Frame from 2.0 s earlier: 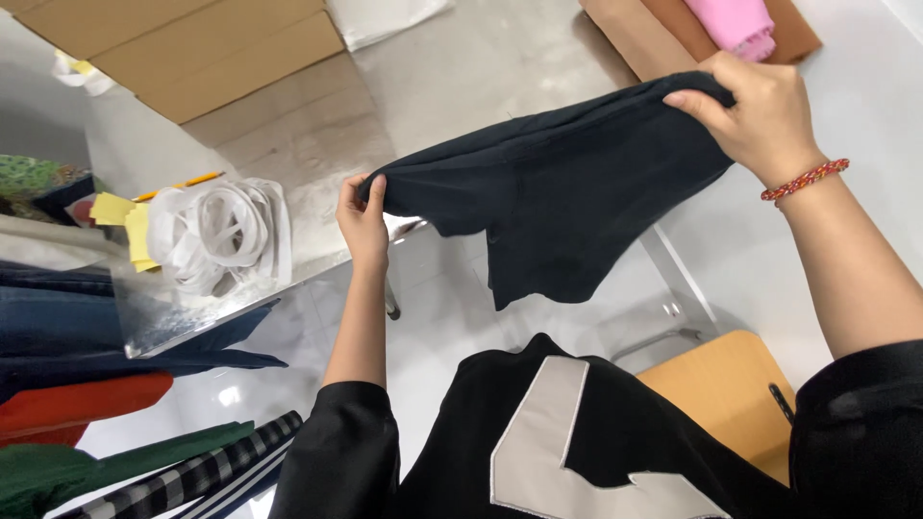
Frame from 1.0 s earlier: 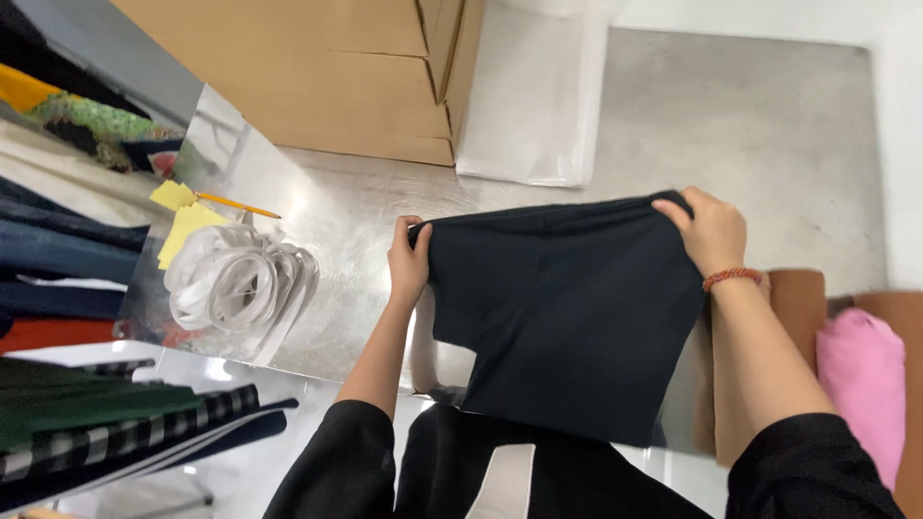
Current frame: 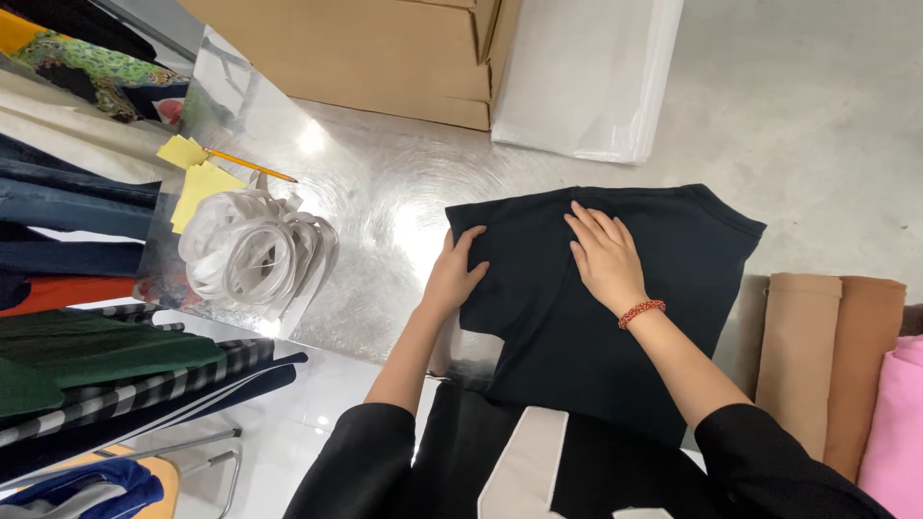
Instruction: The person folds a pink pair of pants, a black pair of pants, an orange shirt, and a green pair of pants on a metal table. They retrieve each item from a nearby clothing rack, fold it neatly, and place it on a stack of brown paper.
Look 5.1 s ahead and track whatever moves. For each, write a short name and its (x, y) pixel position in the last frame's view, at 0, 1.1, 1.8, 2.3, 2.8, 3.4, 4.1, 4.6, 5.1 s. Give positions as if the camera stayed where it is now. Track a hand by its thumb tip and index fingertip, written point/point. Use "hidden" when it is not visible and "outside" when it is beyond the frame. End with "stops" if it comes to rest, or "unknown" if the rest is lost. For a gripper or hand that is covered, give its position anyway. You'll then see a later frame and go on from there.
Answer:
black t-shirt: (606, 310) (630, 319) (637, 320) (628, 304) (627, 335) (612, 341) (607, 346) (609, 349) (603, 337)
left hand: (486, 262)/(484, 226) (576, 350)/(591, 316) (611, 256)/(630, 231) (592, 228)/(599, 192) (571, 253)/(587, 237) (573, 272)/(578, 242) (562, 275)/(569, 272) (560, 280)/(568, 260) (551, 255)/(561, 237)
right hand: (574, 242)/(568, 217) (599, 352)/(645, 330) (720, 264)/(743, 240) (689, 235)/(712, 215) (700, 307)/(701, 286) (670, 304)/(682, 270) (696, 319)/(692, 312) (679, 313)/(690, 285) (676, 300)/(684, 282)

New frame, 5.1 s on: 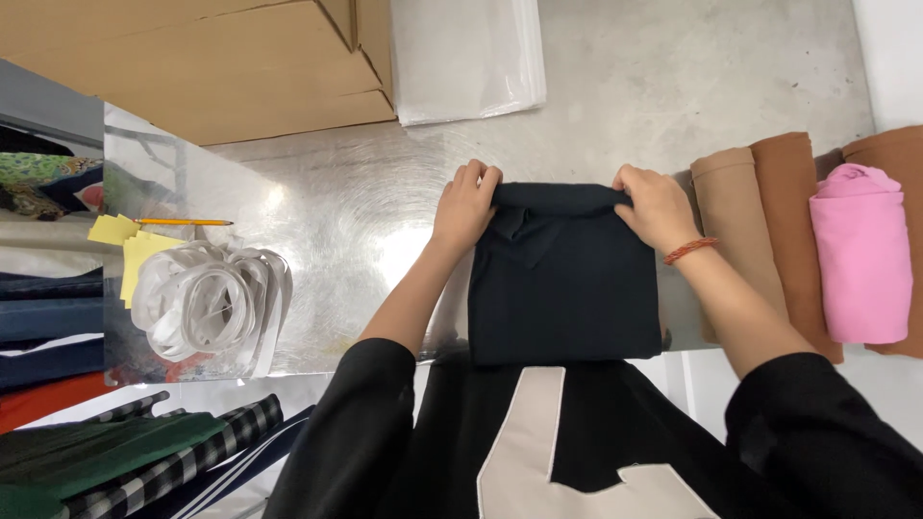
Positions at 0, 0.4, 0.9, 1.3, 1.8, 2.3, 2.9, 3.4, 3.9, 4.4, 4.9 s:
black t-shirt: (564, 268) (566, 282) (561, 284) (555, 262) (550, 273) (544, 261) (543, 284) (547, 259) (552, 271) (539, 290) (553, 306)
left hand: (492, 208)/(493, 187) (490, 258)/(496, 244) (492, 256)/(486, 203) (482, 210)/(488, 183) (480, 251)/(490, 231) (476, 233)/(483, 205) (488, 269)/(477, 249) (501, 234)/(504, 210) (503, 256)/(512, 221) (532, 243)/(530, 220) (529, 291)/(524, 261)
right hand: (619, 213)/(619, 193) (612, 252)/(618, 240) (580, 254)/(580, 222) (581, 209)/(579, 178) (565, 229)/(572, 193) (557, 213)/(568, 184) (554, 243)/(560, 205) (561, 205)/(555, 170) (555, 225)/(563, 184) (556, 273)/(549, 227) (557, 302)/(565, 247)

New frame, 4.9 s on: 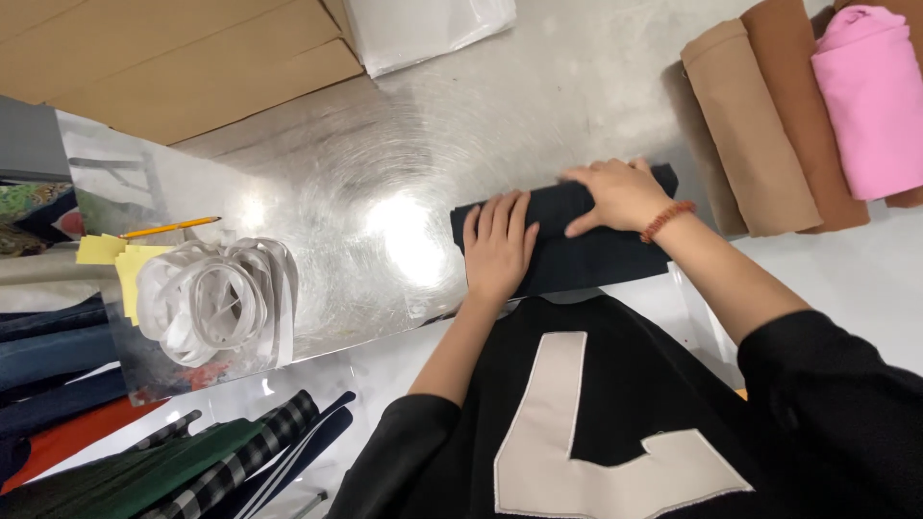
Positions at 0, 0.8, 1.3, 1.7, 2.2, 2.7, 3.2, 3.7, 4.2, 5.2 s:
black t-shirt: (565, 228) (532, 202) (538, 221) (547, 240) (857, 104) outside outside hidden hidden hidden
orange polo shirt with navy collar: (72, 435) (72, 435) (72, 435) (72, 435) (72, 435) (72, 435) (72, 435) (72, 435) (72, 435) outside
left hand: (537, 222)/(526, 193) (519, 205)/(510, 183) (502, 256)/(495, 205) (484, 258)/(480, 205) (704, 69)/(662, 15) outside (655, 121)/(643, 121) (405, 353)/(403, 329) outside outside
right hand: (567, 232)/(564, 176) (539, 228)/(545, 186) (532, 240)/(540, 196) (598, 272)/(611, 227) (844, 174)/(918, 127) outside (795, 103)/(801, 80) (412, 347)/(389, 355) outside outside

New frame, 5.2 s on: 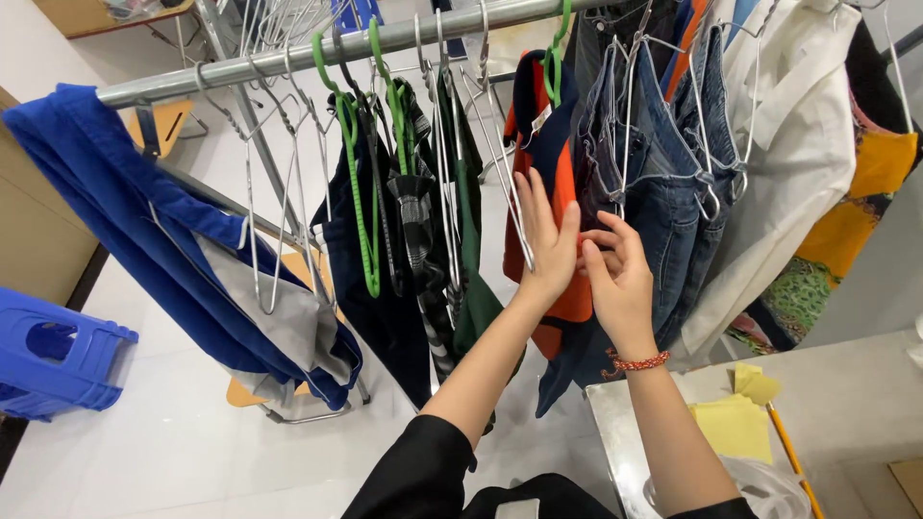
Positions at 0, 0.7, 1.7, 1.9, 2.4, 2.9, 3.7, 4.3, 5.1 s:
orange polo shirt with navy collar: (548, 195) (534, 212) (524, 306) (514, 345) (524, 367) (540, 394) outside outside outside
green plastic hanger: (555, 65) (555, 65) (590, 118) (555, 153) (544, 186) (544, 186) (544, 186) (544, 186) hidden
left hand: (569, 206)/(532, 167) (546, 216)/(526, 206) (529, 262)/(525, 261) (518, 262)/(528, 263) (504, 309)/(507, 283) (516, 334)/(528, 341) outside outside outside
right hand: (589, 243)/(601, 214) (560, 209)/(561, 187) (609, 106)/(572, 72) (599, 132)/(553, 109) (551, 294)/(546, 278) (546, 375)/(550, 367) outside outside unknown

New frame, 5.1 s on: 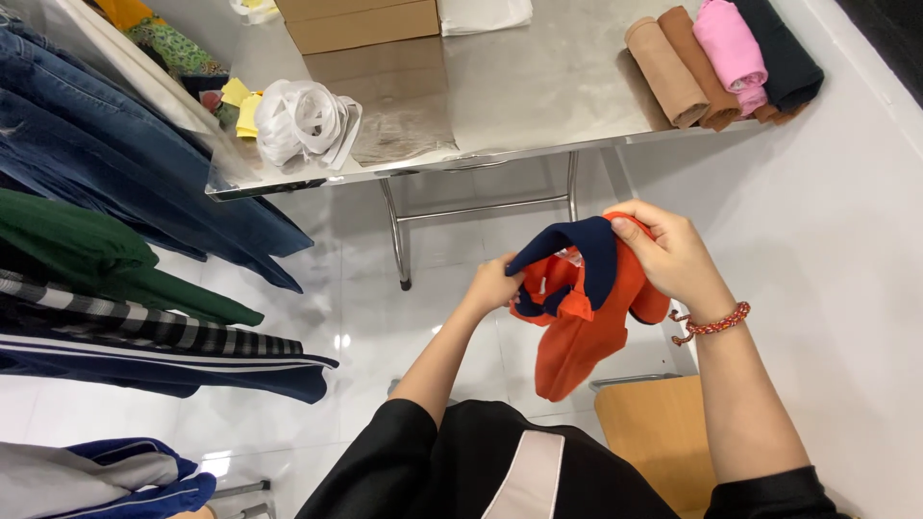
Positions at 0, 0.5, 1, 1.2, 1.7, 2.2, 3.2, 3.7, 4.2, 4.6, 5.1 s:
orange polo shirt with navy collar: (584, 296) (568, 282) (569, 274) (571, 280) (573, 273) (586, 268) (587, 273) (616, 252) (603, 276) (576, 302) (568, 313)
left hand: (523, 276)/(526, 263) (488, 235)/(499, 233) (487, 248)/(490, 240) (507, 265)/(500, 256) (511, 296)/(510, 276) (509, 282)/(492, 286) (529, 330)/(524, 329) (580, 329)/(573, 318) (506, 302)/(500, 301) (475, 288)/(463, 280) (477, 290)/(465, 302)
right hand: (617, 220)/(597, 222) (640, 209)/(625, 202) (635, 201)/(626, 191) (629, 202)/(620, 192) (637, 186)/(628, 176) (657, 189)/(647, 185) (631, 196)/(621, 198) (685, 174)/(685, 180) (676, 191)/(670, 199) (669, 237)/(654, 237) (641, 257)/(624, 254)

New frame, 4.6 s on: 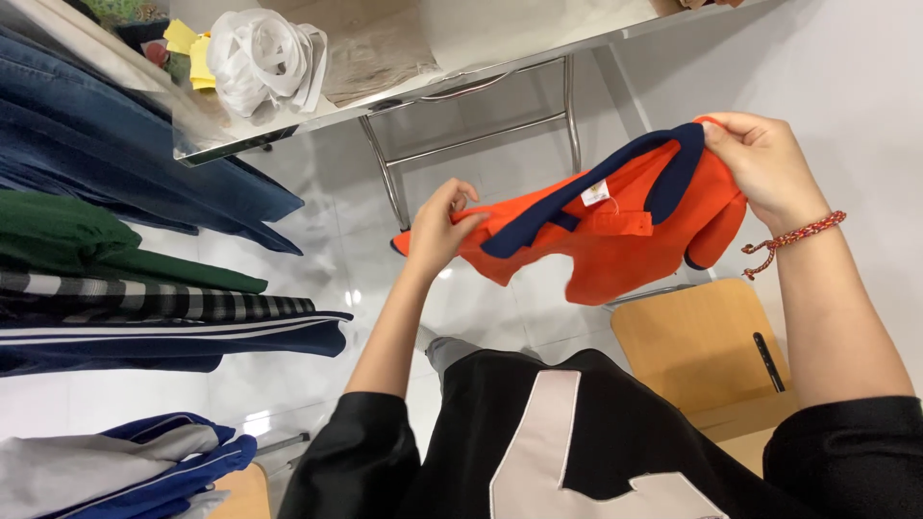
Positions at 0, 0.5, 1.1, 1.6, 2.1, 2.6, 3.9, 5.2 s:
orange polo shirt with navy collar: (598, 216) (589, 230) (530, 264) (525, 248) (543, 236) (547, 241) (585, 205) (592, 205)
left hand: (485, 216)/(471, 208) (487, 219)/(476, 233) (472, 208)/(484, 228) (513, 214)/(513, 199) (545, 241)/(541, 200) (549, 211)/(559, 195) (542, 266)/(537, 267) (465, 201)/(467, 187)
right hand: (701, 126)/(683, 129) (669, 155)/(648, 155) (599, 208)/(584, 211) (540, 220)/(544, 230) (547, 210)/(547, 225) (565, 211)/(585, 181) (615, 162)/(627, 153) (692, 166)/(707, 167)

